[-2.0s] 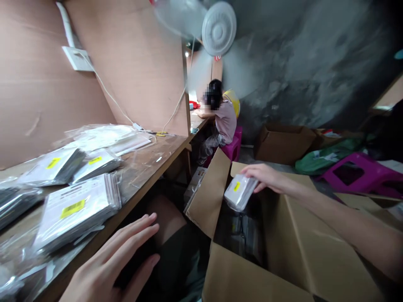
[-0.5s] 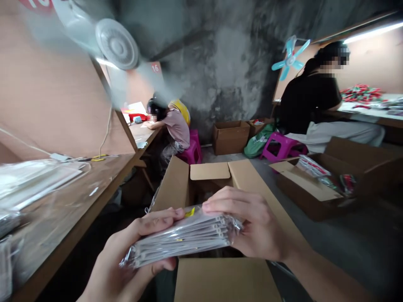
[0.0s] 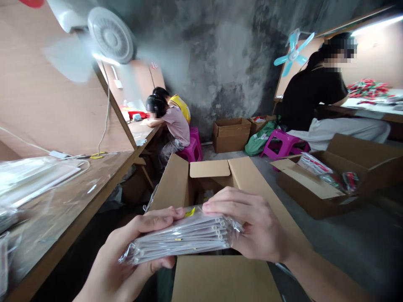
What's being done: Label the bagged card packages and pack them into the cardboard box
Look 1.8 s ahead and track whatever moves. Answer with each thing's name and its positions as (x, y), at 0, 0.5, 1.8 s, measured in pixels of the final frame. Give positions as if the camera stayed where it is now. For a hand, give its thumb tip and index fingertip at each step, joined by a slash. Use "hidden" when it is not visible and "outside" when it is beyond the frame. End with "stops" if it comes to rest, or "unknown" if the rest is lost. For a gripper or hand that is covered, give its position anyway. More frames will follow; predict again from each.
bagged bundle of white card packages: (181, 237) (180, 242) (208, 251)
left hand: (172, 257)/(172, 227) (171, 272)/(170, 231) outside/(188, 239)
right hand: (212, 231)/(201, 213) (211, 238)/(201, 218) (232, 235)/(219, 223)

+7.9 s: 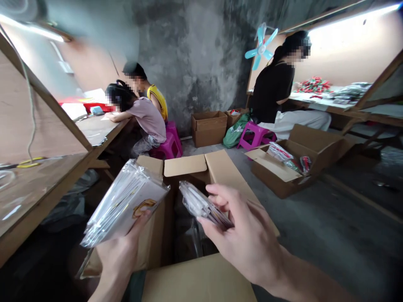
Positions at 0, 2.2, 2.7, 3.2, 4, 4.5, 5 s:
bagged bundle of white card packages: (125, 206) (130, 216) (136, 214) (141, 213) hidden hidden (146, 211)
bagged bundle of white card packages: (203, 206) (155, 258) (161, 254) (162, 253) (165, 249) (162, 252) (163, 254)
left hand: (149, 212)/(134, 203) (153, 228)/(146, 221) (154, 229)/(147, 224) (158, 229)/(151, 222) unknown
right hand: (207, 213)/(205, 191) (186, 247)/(195, 219) (190, 244)/(203, 217) (188, 254)/(206, 219) (193, 256)/(211, 221) (188, 255)/(208, 223) (191, 253)/(207, 224)

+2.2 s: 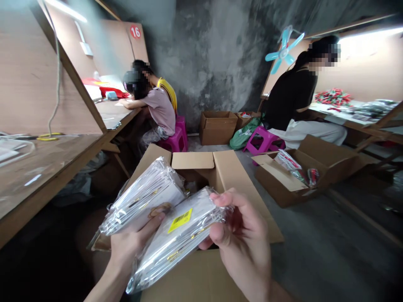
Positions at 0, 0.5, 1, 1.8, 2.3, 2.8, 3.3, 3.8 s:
bagged bundle of white card packages: (140, 200) (146, 198) (151, 198) hidden hidden (154, 197) stops
bagged bundle of white card packages: (179, 237) (181, 235) (183, 235) (186, 232) (182, 234) (182, 236) stops
right hand: (212, 232)/(217, 208) (214, 229)/(221, 208) (213, 238)/(223, 211) (218, 241)/(229, 213) (212, 239)/(225, 215) (214, 238)/(224, 215) (220, 240)/(224, 216) (218, 239)/(223, 216)

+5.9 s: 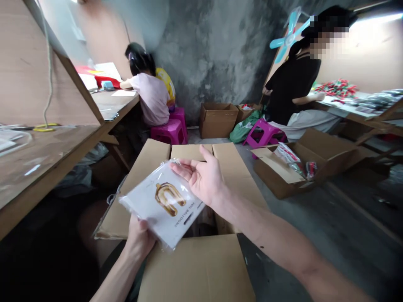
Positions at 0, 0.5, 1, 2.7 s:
bagged bundle of white card packages: (165, 202) (84, 195) (109, 194) hidden
left hand: (144, 220)/(158, 191) (80, 202)/(75, 177) (99, 202)/(96, 186) unknown
right hand: (200, 146)/(181, 158) (175, 164)/(177, 170) (180, 208)/(185, 205) (214, 186)/(196, 193)

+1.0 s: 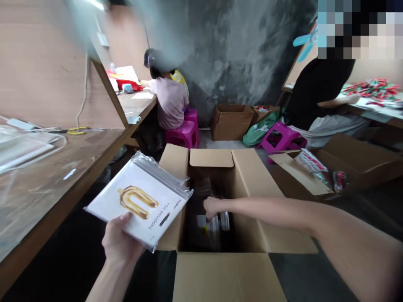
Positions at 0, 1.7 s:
right hand: (200, 216)/(204, 213) (265, 210)/(238, 213)

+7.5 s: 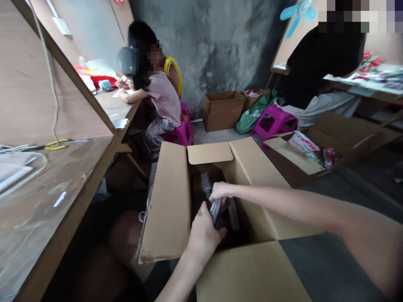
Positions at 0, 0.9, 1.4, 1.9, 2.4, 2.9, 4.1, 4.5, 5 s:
bagged bundle of white card packages: (215, 210) (213, 210) (210, 215) (208, 216) (202, 220) (205, 225) (235, 240) (235, 230) (235, 228)
left hand: (223, 229)/(210, 206) (195, 212)/(195, 196) (206, 224)/(169, 180) (203, 227)/(189, 207) (197, 228)/(189, 210) (204, 231)/(196, 216) (220, 250)/(221, 236) (225, 250)/(222, 234) (227, 249)/(222, 231)

